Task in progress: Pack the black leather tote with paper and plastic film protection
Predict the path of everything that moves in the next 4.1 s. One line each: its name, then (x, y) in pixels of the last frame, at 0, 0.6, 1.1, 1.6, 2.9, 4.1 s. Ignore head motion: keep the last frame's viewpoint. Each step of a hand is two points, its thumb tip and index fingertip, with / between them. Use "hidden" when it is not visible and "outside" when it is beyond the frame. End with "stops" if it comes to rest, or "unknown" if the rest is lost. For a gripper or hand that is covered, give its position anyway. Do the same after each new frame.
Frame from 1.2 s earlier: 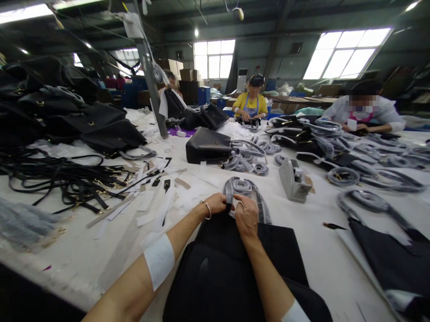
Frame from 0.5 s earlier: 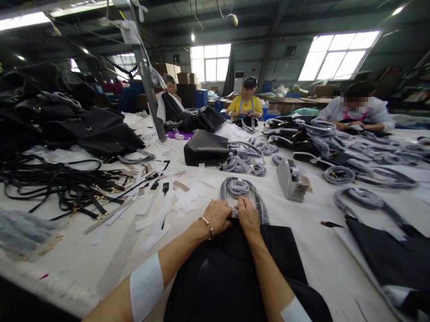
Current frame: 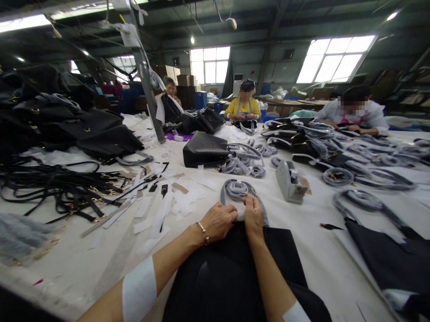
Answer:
black leather tote bag: (239, 270) (236, 265) (236, 265) (237, 266) (243, 282) (245, 291)
left hand: (233, 226)/(234, 221) (237, 232)/(232, 225) (237, 230)/(232, 222) (237, 231)/(234, 227) (224, 269)/(229, 245) (208, 244)/(198, 254)
right hand: (248, 196)/(244, 196) (243, 196)/(240, 198) (242, 196)/(239, 198) (240, 197)/(238, 199) (226, 215)/(223, 214) (264, 259)/(274, 273)

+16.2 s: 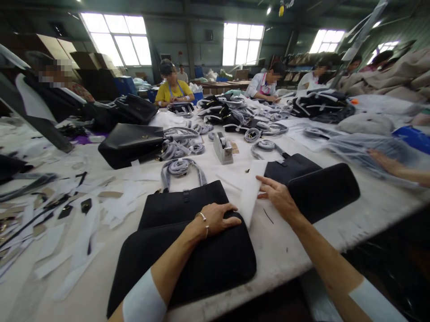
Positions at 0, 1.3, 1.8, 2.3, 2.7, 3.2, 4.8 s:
black leather tote bag: (183, 246) (188, 235) (186, 241) (185, 240) (183, 243) (182, 240) (179, 222)
white foam sheet: (251, 191) (225, 172) (227, 186) (228, 185) (232, 194) (230, 188) hidden
left hand: (241, 219)/(235, 210) (224, 204)/(222, 210) (220, 185)/(215, 181) (221, 184)/(216, 192) (219, 182)/(219, 188) (218, 182)/(220, 185) (219, 183)/(216, 190)
right hand: (260, 185)/(256, 177) (227, 202)/(230, 201) (231, 220)/(239, 223) (226, 206)/(233, 213) (234, 228)/(236, 230) (221, 202)/(225, 201) unknown

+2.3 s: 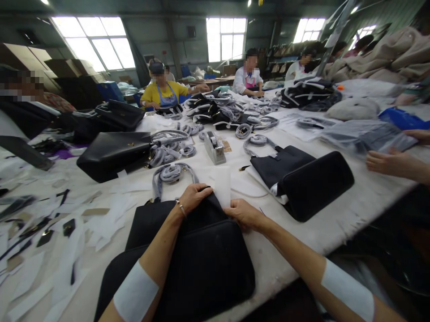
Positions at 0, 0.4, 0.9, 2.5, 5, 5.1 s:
black leather tote bag: (178, 255) (175, 260) (174, 258) (173, 234) hidden hidden
white foam sheet: (221, 188) (226, 197) (224, 191) hidden (219, 189) (218, 190)
right hand: (221, 210)/(229, 217) (231, 233)/(234, 235) (215, 208)/(220, 206) unknown

